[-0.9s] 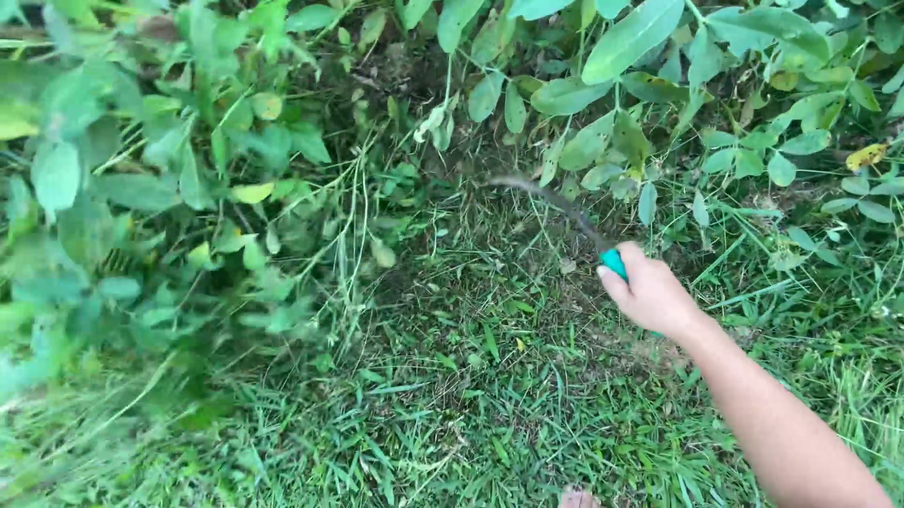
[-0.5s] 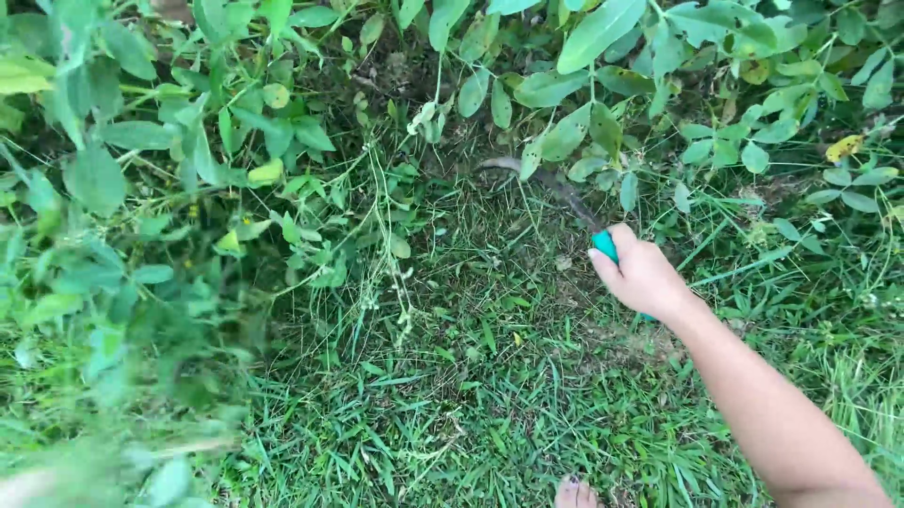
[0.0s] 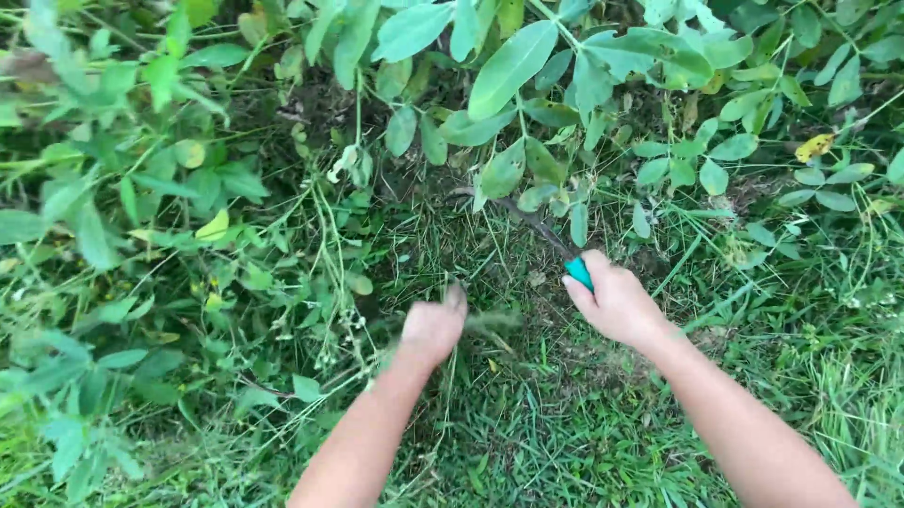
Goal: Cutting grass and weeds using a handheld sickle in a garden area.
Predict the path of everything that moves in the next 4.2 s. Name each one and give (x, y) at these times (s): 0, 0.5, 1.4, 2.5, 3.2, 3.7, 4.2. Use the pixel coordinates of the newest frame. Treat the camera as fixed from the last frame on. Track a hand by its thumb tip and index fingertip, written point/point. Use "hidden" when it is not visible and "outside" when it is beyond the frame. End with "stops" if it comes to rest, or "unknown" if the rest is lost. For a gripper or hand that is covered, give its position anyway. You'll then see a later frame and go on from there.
sickle with teal handle: (555, 243) (553, 236) (553, 275) (523, 283) (476, 242) (490, 307) (461, 210)
bunch of cut grass and weeds: (473, 325) (446, 247) (445, 290) (409, 260) (404, 273) (388, 297) (381, 414)
left hand: (444, 318)/(455, 295) (411, 217)/(409, 182) (416, 299)/(416, 300) (377, 261)/(378, 261) (366, 250)/(360, 266) (355, 302)/(356, 302) (332, 419)/(345, 406)
right hand: (568, 282)/(584, 272) (551, 260)/(565, 257) (563, 304)/(578, 300) (538, 313)/(548, 308) (492, 275)/(509, 269) (505, 334)/(517, 332) (468, 247)/(488, 235)

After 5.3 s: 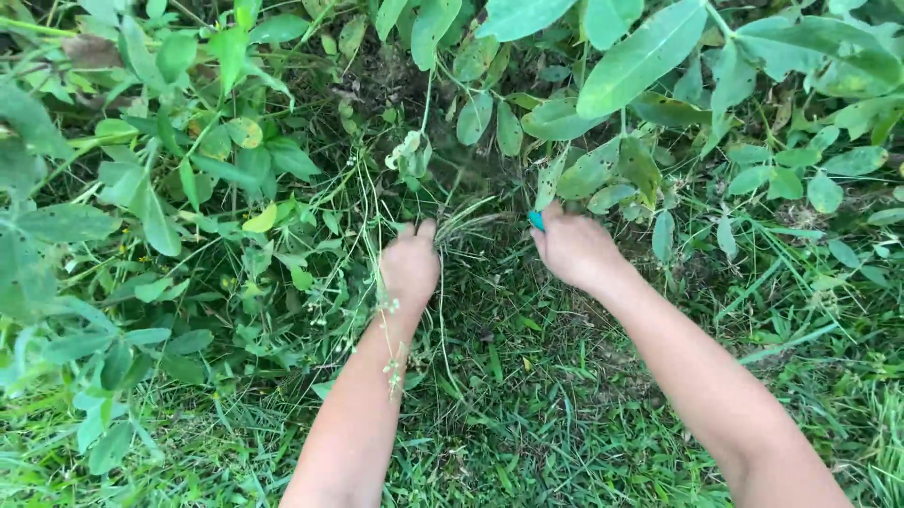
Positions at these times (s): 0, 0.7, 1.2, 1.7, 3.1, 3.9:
sickle with teal handle: (534, 214) (595, 295) (610, 280) outside hidden (560, 449)
bunch of cut grass and weeds: (449, 230) (38, 479) (381, 307) outside outside hidden
left hand: (422, 246)/(427, 226) (110, 495)/(129, 421) (387, 358)/(371, 304) (743, 384)/(831, 307) (274, 466)/(268, 442) (143, 232)/(174, 244)
right hand: (537, 230)/(557, 222) (616, 356)/(631, 331) (563, 431)/(584, 348) (841, 366)/(884, 323) outside outside/(592, 474)

